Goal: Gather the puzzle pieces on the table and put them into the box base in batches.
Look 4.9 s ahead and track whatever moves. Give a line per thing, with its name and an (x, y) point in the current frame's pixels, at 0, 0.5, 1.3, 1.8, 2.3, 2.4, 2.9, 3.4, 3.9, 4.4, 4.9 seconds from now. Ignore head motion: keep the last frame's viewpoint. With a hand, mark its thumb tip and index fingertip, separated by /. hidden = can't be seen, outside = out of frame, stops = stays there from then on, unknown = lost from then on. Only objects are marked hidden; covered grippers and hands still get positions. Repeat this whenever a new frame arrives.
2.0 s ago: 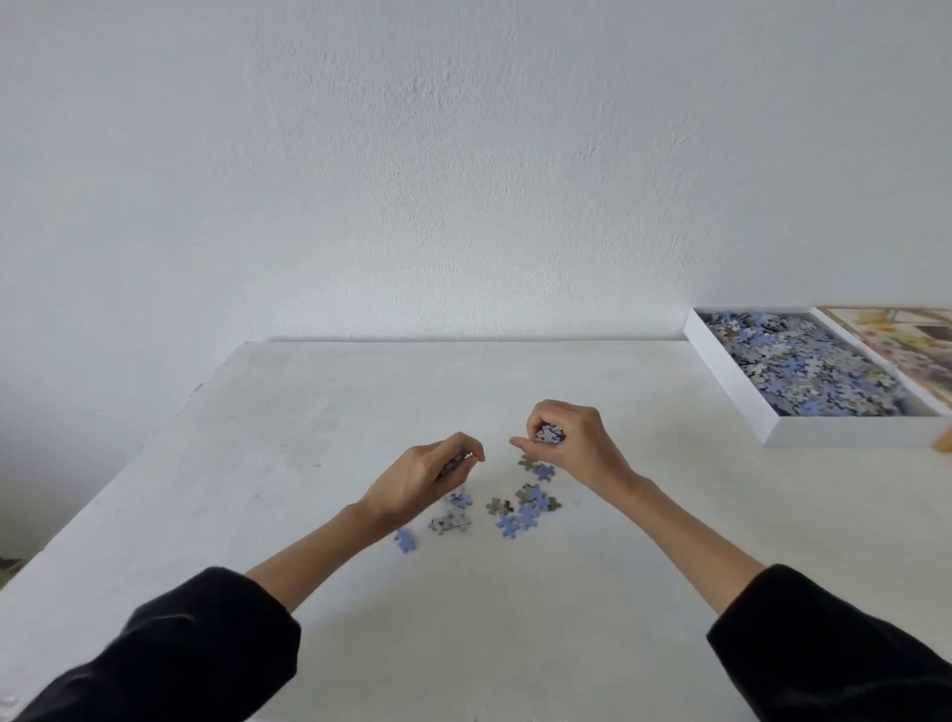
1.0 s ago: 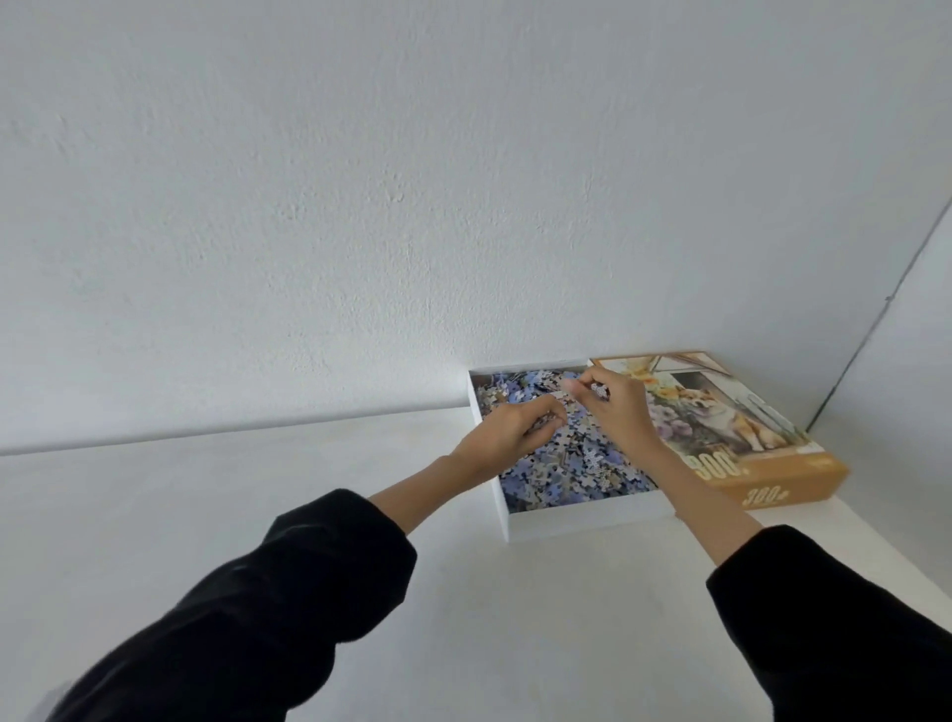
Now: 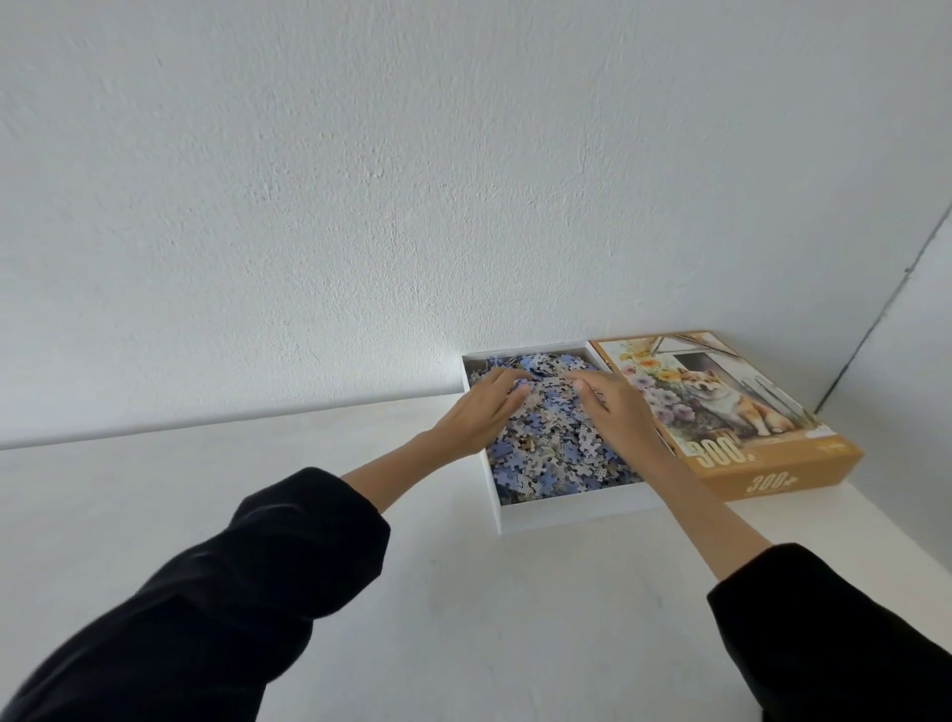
bunch of blue and olive puzzle pieces: (156, 704) (156, 704) (156, 704) (156, 704) (167, 701) (174, 693) (197, 664) (196, 666) (200, 660) (187, 675) (204, 668)
left hand: (527, 388)/(529, 377) (383, 421)/(398, 413) outside/(60, 658) outside/(32, 685) outside/(71, 672) outside/(62, 683) (33, 685)/(48, 676) outside outside outside (17, 712)/(57, 675)
right hand: (577, 381)/(563, 371) (456, 428)/(442, 415) (134, 676)/(132, 630) outside/(125, 676) (147, 678)/(152, 630) (150, 668)/(156, 622) (154, 649)/(173, 593) (154, 651)/(174, 605) (158, 658)/(163, 606) (192, 621)/(179, 596) (185, 661)/(168, 636)

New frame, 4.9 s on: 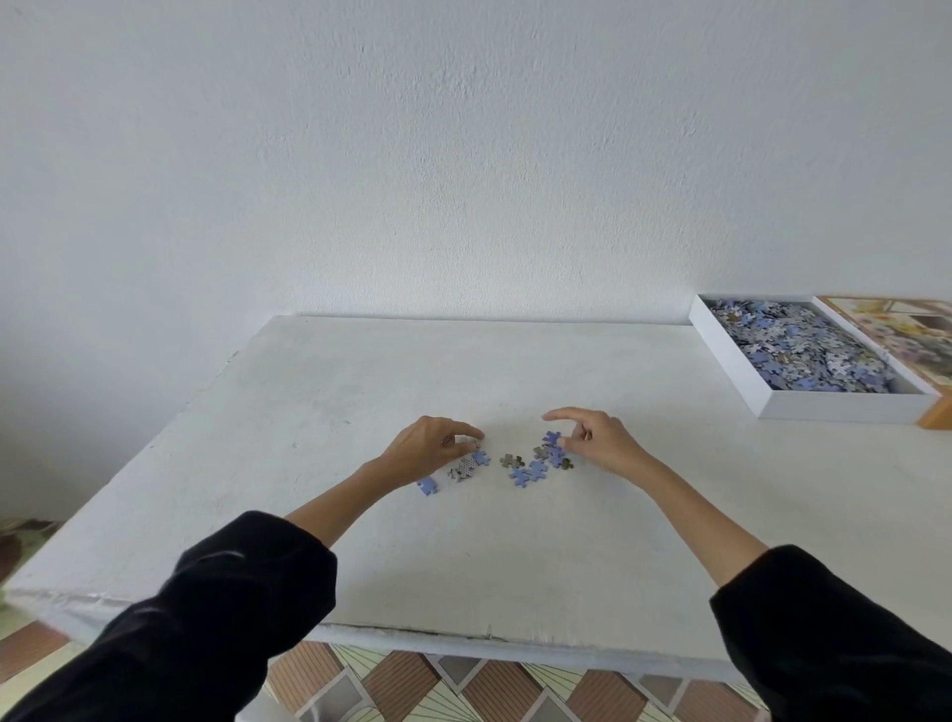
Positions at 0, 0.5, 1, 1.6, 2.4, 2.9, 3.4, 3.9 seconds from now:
small bunch of blue and grey puzzle pieces: (466, 462) (464, 459) (463, 458) (460, 467) (433, 479) (405, 465) (449, 457) (439, 455)
bunch of blue and olive puzzle pieces: (555, 453) (563, 446) (596, 435) (580, 441) (556, 443) (567, 443) stops
left hand: (474, 440)/(480, 432) (465, 450)/(471, 440) (463, 453)/(459, 442) (436, 422)/(448, 422) (438, 501)/(445, 481) (426, 493)/(417, 482) (463, 449)/(474, 443) (472, 474)/(468, 460)
right hand: (557, 440)/(543, 424) (555, 452)/(565, 437) (590, 420)/(593, 423) (565, 413)/(551, 417) (534, 454)/(545, 445) (548, 433)/(538, 421) (555, 426)/(560, 437) (526, 448)/(535, 445)

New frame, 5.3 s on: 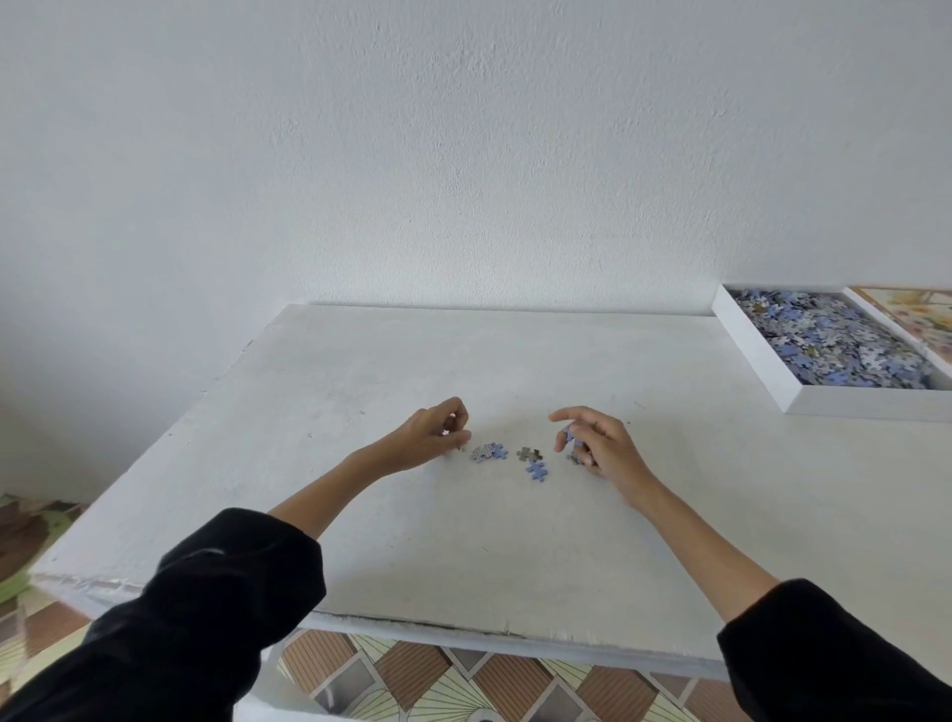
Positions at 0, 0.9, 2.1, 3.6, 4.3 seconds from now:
bunch of blue and olive puzzle pieces: (577, 444) (582, 445) (602, 443) (582, 426) (585, 442)
left hand: (467, 431)/(455, 432) (453, 406)/(468, 410) (465, 421)/(474, 424) (494, 452)/(490, 437) (482, 440)/(475, 446)
right hand: (574, 430)/(551, 421) (576, 437)/(561, 450) (573, 463)/(597, 451) (573, 410)/(570, 408) (584, 436)/(578, 448)

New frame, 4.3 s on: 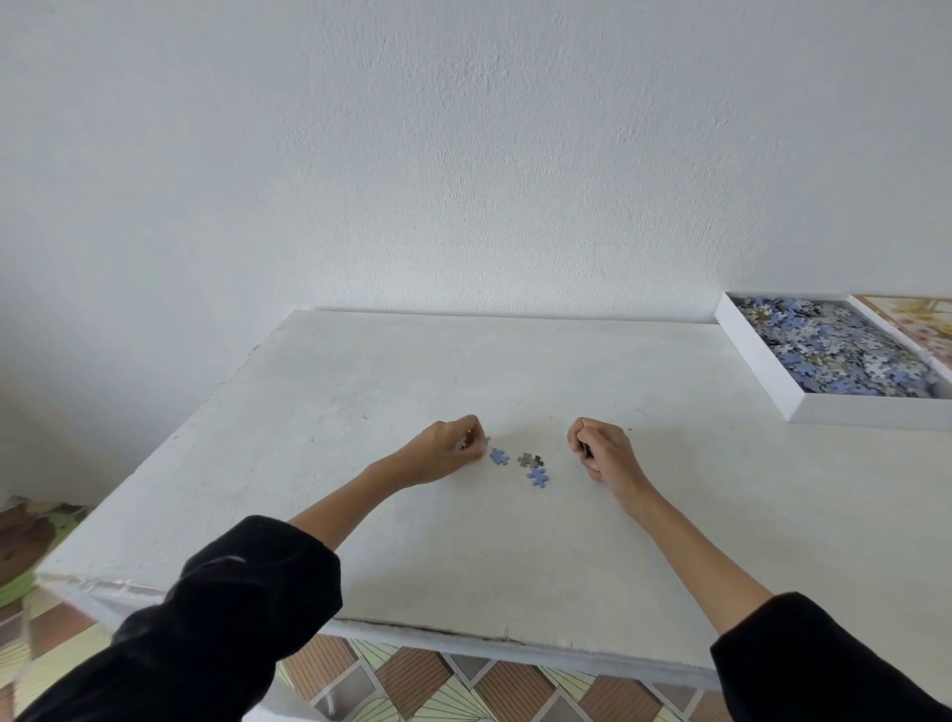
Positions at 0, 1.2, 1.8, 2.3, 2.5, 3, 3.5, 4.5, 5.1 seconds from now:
small bunch of blue and grey puzzle pieces: (469, 439) (469, 448) (475, 443) (453, 437) (447, 442) (453, 440) (457, 435) (586, 406) (786, 336)
bunch of blue and olive puzzle pieces: (586, 448) (599, 460) (606, 460) (557, 441) (541, 453) (542, 456) (561, 440) (694, 423) (871, 329)
left hand: (483, 445)/(476, 451) (502, 462)/(507, 443) (493, 451)/(479, 450) (463, 419)/(481, 436) (472, 430)/(482, 452) (480, 433)/(489, 454) (482, 429)/(488, 452) (611, 411)/(612, 418) (819, 336)/(809, 345)
right hand: (585, 442)/(578, 455) (573, 433)/(580, 444) (572, 422)/(589, 446) (516, 440)/(547, 462) (504, 473)/(511, 451) (516, 476)/(527, 469) (533, 427)/(559, 444) (648, 431)/(670, 430) (824, 335)/(850, 335)

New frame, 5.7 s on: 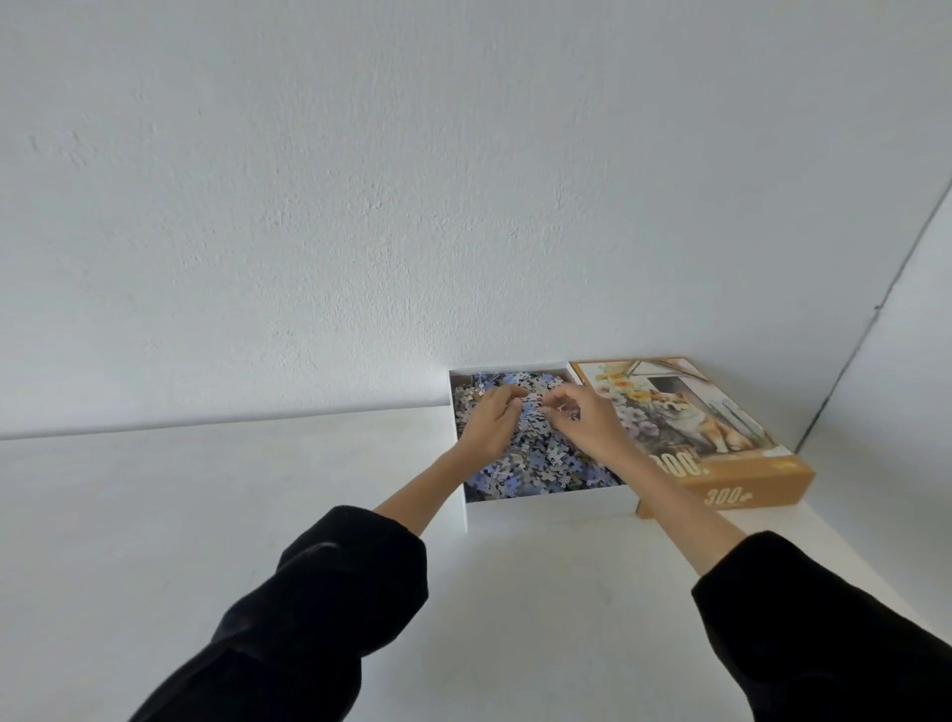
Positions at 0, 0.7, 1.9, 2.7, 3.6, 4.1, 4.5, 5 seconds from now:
white box base filled with puzzle pieces: (538, 442) (538, 442) (519, 449) (487, 455) (179, 552) (159, 593) stops
left hand: (515, 398)/(523, 394) (474, 424)/(485, 406) (446, 430)/(448, 429) (440, 433)/(435, 414) (133, 509)/(160, 487) (110, 541)/(138, 505) (151, 578)/(180, 529) (149, 564)/(168, 506)
right hand: (544, 413)/(539, 404) (567, 409)/(571, 394) (538, 424)/(542, 399) (501, 433)/(503, 401) (192, 535)/(240, 480) (162, 583)/(215, 510) (153, 616)/(172, 541) (199, 544)/(211, 524)

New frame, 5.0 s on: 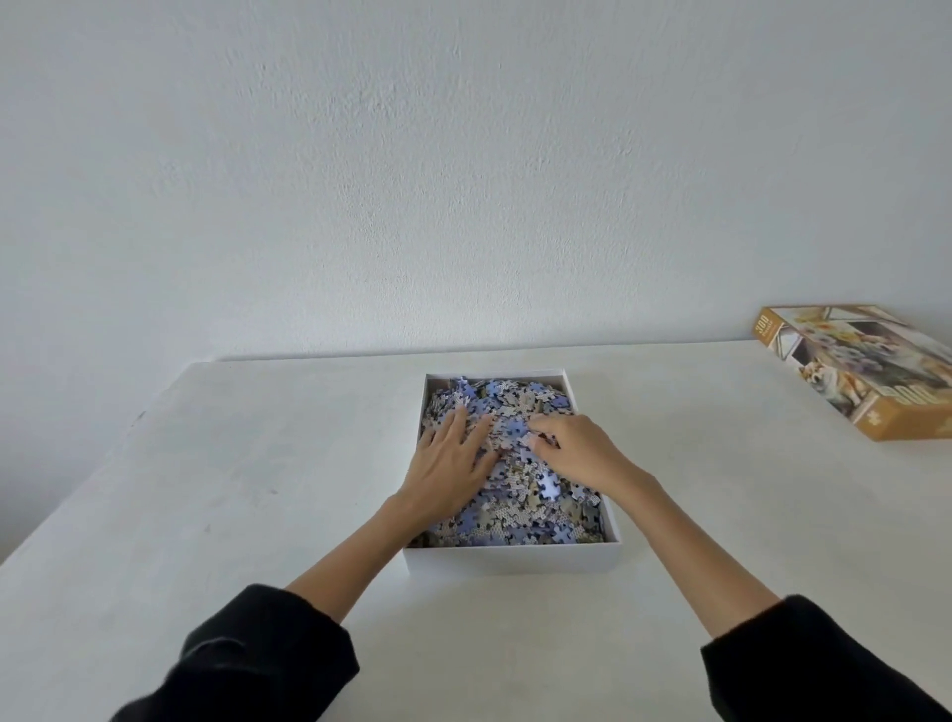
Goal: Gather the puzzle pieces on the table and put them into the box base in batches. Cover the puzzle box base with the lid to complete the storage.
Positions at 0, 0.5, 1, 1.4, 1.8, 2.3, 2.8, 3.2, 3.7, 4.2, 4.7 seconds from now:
left hand: (495, 446)/(486, 406) (494, 416)/(491, 392) (486, 396)/(487, 380) (482, 396)/(495, 384) (494, 459)/(490, 421) (494, 458)/(484, 411) (496, 462)/(490, 419) (495, 433)/(474, 395) (517, 385)/(516, 369) (689, 340)/(677, 324) (854, 342)/(830, 330)
right hand: (531, 433)/(521, 421) (522, 408)/(513, 390) (535, 392)/(523, 373) (541, 407)/(517, 382) (515, 460)/(519, 415) (530, 459)/(525, 416) (514, 462)/(508, 431) (510, 427)/(512, 399) (561, 393)/(558, 370) (748, 358)/(739, 335) (913, 344)/(896, 325)

